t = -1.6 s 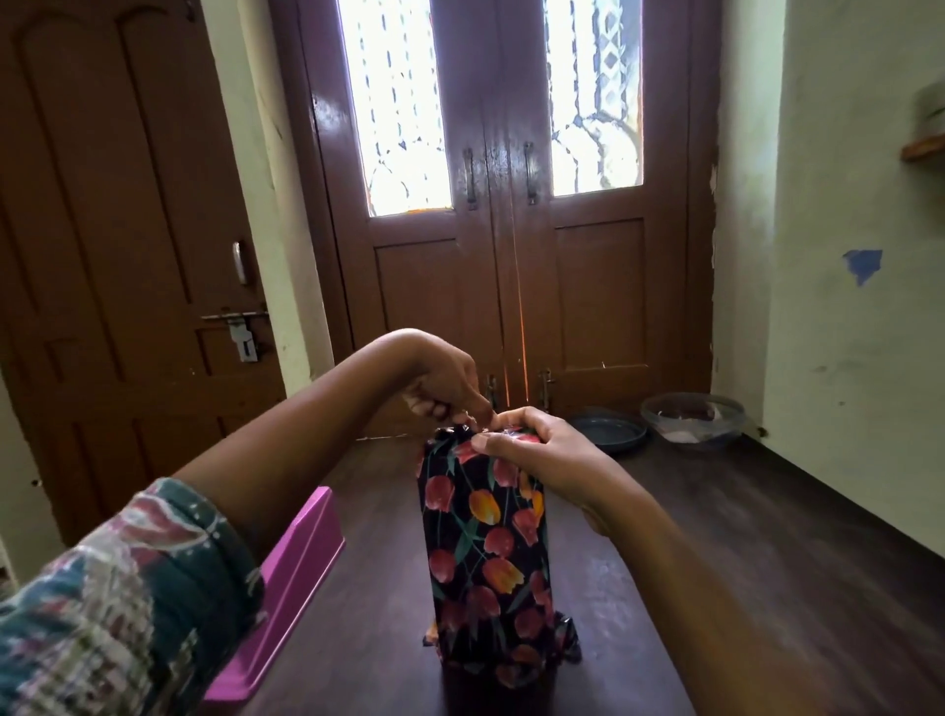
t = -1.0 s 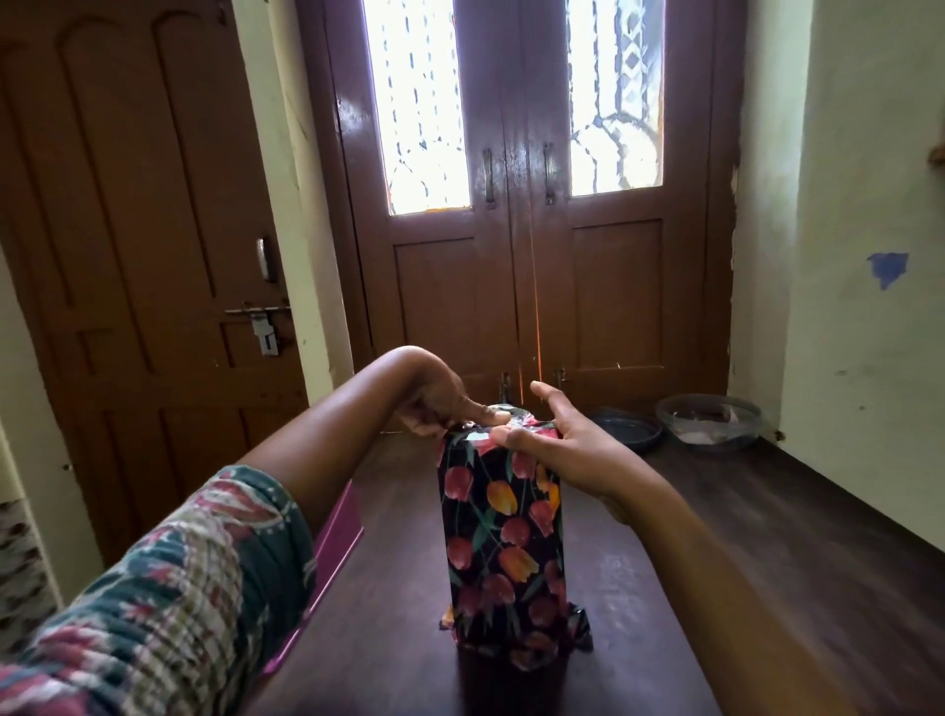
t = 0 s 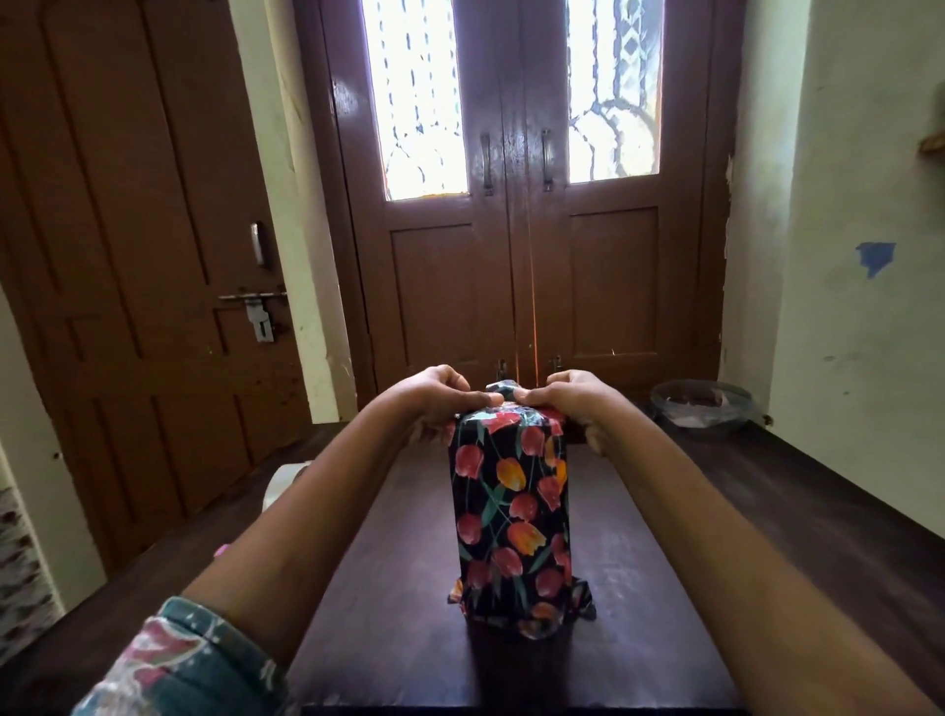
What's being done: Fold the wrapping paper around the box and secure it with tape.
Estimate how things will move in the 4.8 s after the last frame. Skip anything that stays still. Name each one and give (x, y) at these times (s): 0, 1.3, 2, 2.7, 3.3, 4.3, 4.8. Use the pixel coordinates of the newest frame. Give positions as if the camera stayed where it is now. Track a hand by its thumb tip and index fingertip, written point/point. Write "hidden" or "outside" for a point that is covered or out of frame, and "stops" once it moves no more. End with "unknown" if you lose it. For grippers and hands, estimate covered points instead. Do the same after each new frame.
box wrapped in black tulip-print paper: (512, 512) (533, 505) (507, 510) (498, 512) stops
left hand: (500, 393)/(472, 392) (480, 423)/(483, 408) (512, 369)/(515, 374) (503, 345)/(502, 336) (495, 372)/(493, 378) (482, 383)/(482, 380) (476, 378)/(491, 370)
right hand: (513, 394)/(535, 394) (538, 420)/(513, 385) (503, 444)/(504, 419) (491, 451)/(486, 417) (488, 443)/(492, 376) (490, 395)/(491, 383) (480, 405)/(478, 386)

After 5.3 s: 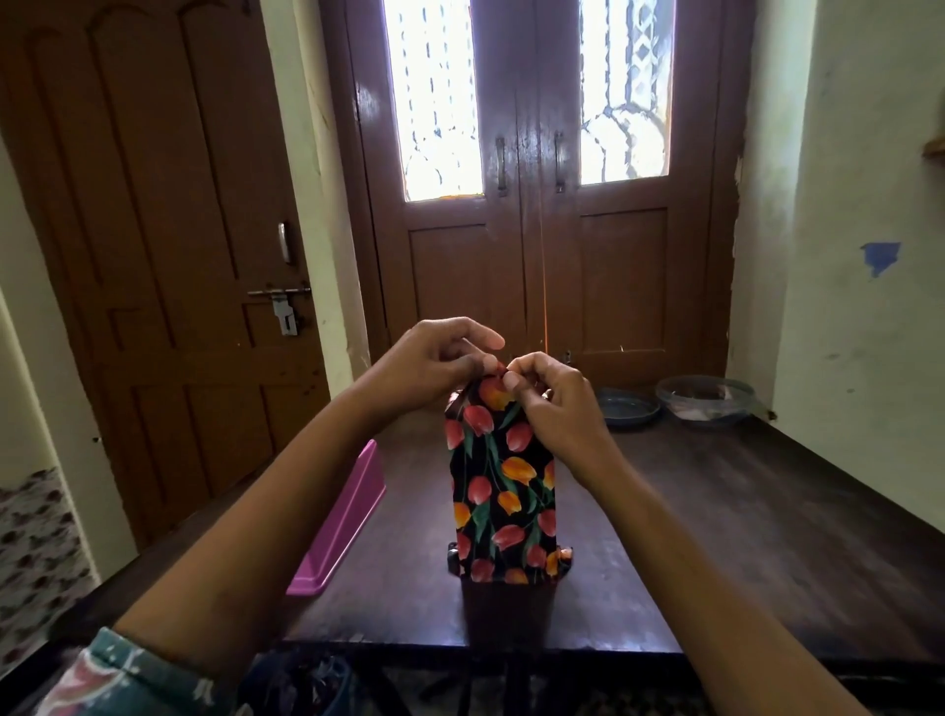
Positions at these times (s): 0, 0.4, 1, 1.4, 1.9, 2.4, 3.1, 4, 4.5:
piece of clear tape: hidden hidden hidden hidden hidden hidden (278, 499) (251, 547) (480, 341)
left hand: (491, 360)/(502, 351) (494, 360)/(490, 369) (504, 386)/(484, 370) (493, 391)/(485, 379) (348, 418)/(350, 428) (304, 470)/(294, 511) (272, 494)/(268, 501) (248, 547)/(246, 564) (476, 338)/(465, 364)
right hand: (503, 374)/(499, 382) (486, 421)/(517, 362) (496, 433)/(519, 365) (474, 419)/(492, 372) (461, 420)/(495, 388) (459, 424)/(495, 393) (460, 420)/(496, 386) (469, 399)/(491, 386) (487, 413)/(492, 393)

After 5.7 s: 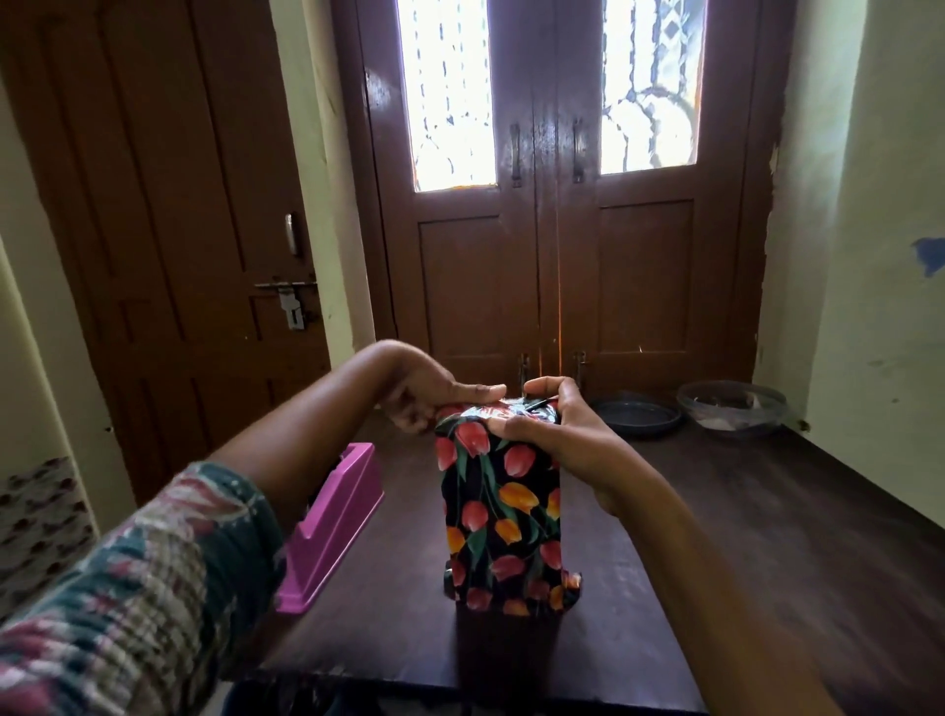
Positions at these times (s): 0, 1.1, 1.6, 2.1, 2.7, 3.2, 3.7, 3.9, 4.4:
box wrapped in black tulip-print paper: (503, 509) (500, 511) (503, 505) (526, 503) (544, 487) (546, 488) (548, 497) stops
left hand: (515, 399)/(445, 442) (472, 396)/(494, 393) (472, 382)/(467, 452) (493, 522)/(502, 491) (525, 465)/(518, 455) (526, 467)/(516, 408) (527, 485)/(522, 415) stops
right hand: (492, 416)/(521, 382) (468, 427)/(507, 384) (534, 398)/(537, 457) (559, 512)/(556, 485) (560, 490)/(571, 457) (558, 474)/(580, 413) (535, 386)/(543, 388) (534, 362)/(540, 376) (524, 400)/(521, 395)

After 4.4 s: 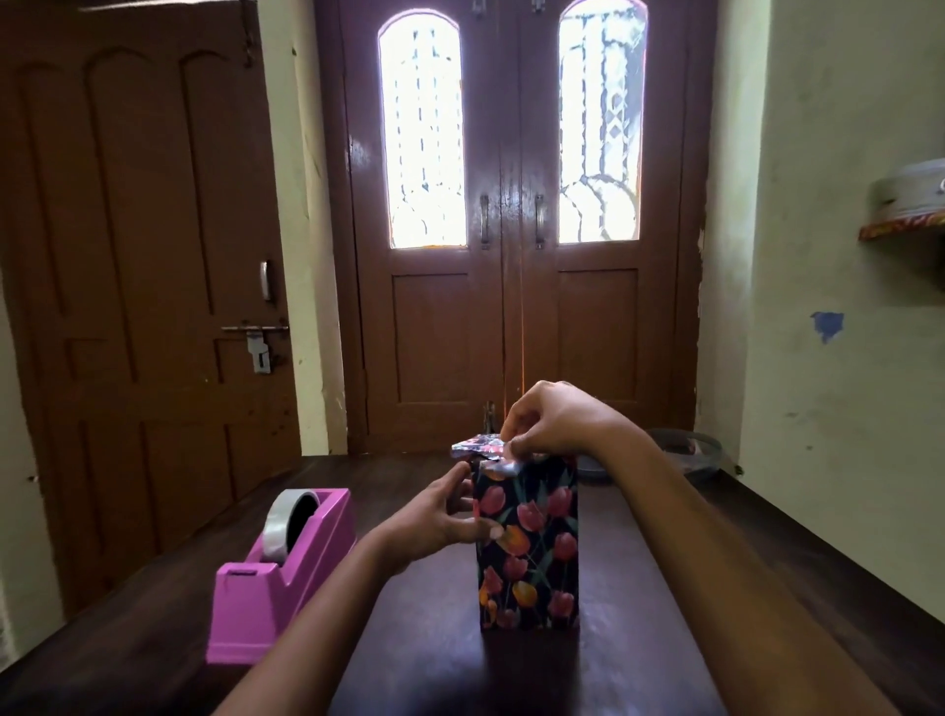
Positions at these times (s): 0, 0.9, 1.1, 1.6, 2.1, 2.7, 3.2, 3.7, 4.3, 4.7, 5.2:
box wrapped in black tulip-print paper: (527, 539) (530, 536) (530, 534) (516, 530) (516, 527) (504, 530) (501, 526) (505, 524) (505, 521) (505, 521) (515, 518)
left hand: (504, 524)/(498, 459) (503, 532)/(503, 459) (504, 529)/(503, 458) (488, 524)/(485, 448) (492, 523)/(492, 453) (483, 521)/(480, 438) (477, 499)/(482, 427) (476, 507)/(481, 430) (475, 507)/(480, 428) (487, 483)/(471, 417) (493, 480)/(485, 416)
right hand: (502, 446)/(499, 441) (497, 391)/(493, 397) (495, 355)/(500, 362) (489, 438)/(487, 440) (479, 406)/(492, 418) (503, 413)/(502, 416) (504, 401)/(500, 405) (500, 428)/(505, 422) (519, 368)/(512, 366) (516, 420)/(531, 419) (504, 455)/(502, 375)

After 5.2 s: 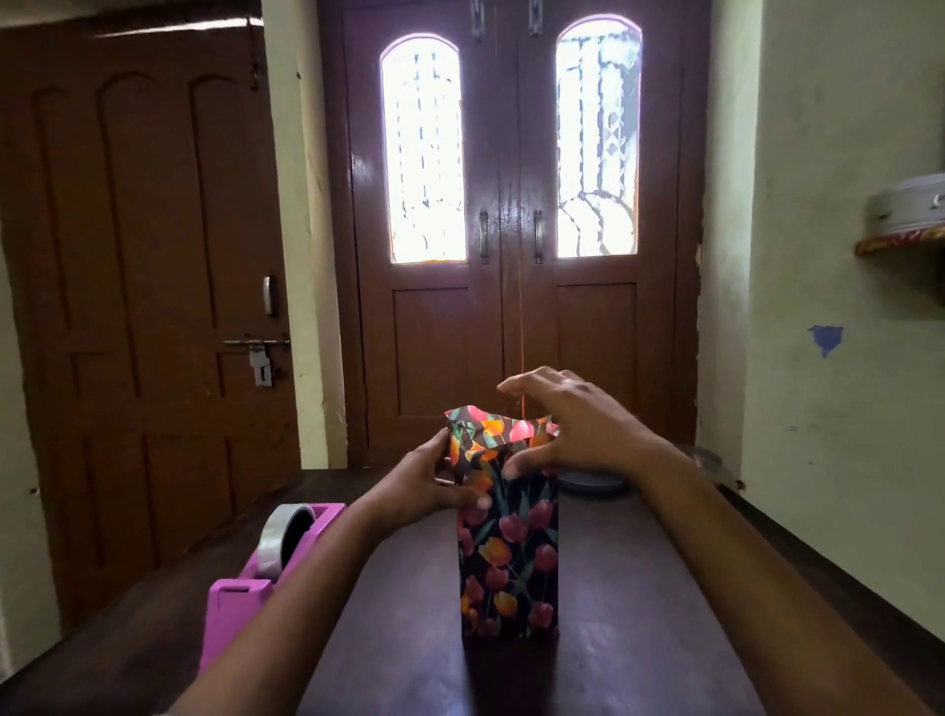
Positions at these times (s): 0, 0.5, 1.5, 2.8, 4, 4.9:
left hand: (487, 495)/(480, 431) (490, 501)/(478, 424) (496, 500)/(457, 416) (501, 481)/(453, 404) (499, 448)/(491, 441) (495, 434)/(487, 433)
right hand: (496, 471)/(496, 390) (500, 436)/(504, 429) (488, 405)/(479, 399) (496, 436)/(500, 424) (499, 429)/(499, 448) (509, 425)/(507, 444)

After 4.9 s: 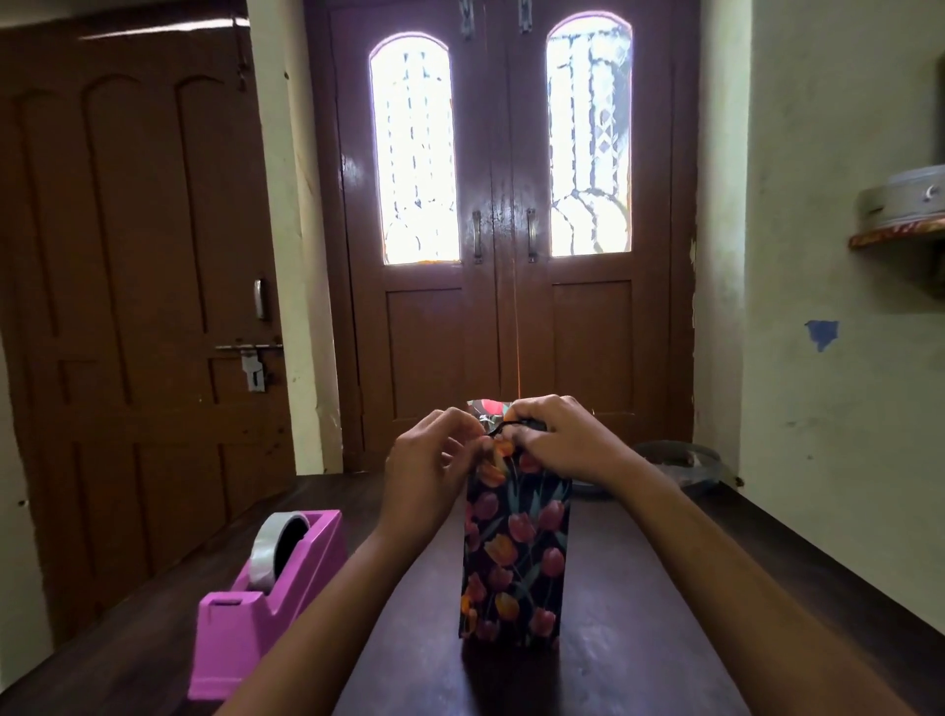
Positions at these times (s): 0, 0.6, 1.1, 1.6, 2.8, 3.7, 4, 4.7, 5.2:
box wrapped in black tulip-print paper: (514, 534) (510, 541) (495, 544) (495, 541) (508, 547) (517, 546) (515, 548) (507, 553) (510, 555)
left hand: (491, 437)/(484, 436) (472, 413)/(464, 421) (471, 436)/(451, 410) (485, 506)/(483, 459) (504, 496)/(490, 425) (504, 477)/(515, 436) (504, 509)/(515, 455) (489, 465)/(487, 450) (495, 464)/(495, 460)
right hand: (506, 427)/(504, 447) (496, 458)/(500, 451) (483, 388)/(490, 410) (518, 429)/(504, 418) (491, 409)/(504, 420) (541, 452)/(548, 448) (516, 485)/(549, 482) (478, 457)/(497, 362) (491, 475)/(505, 401)

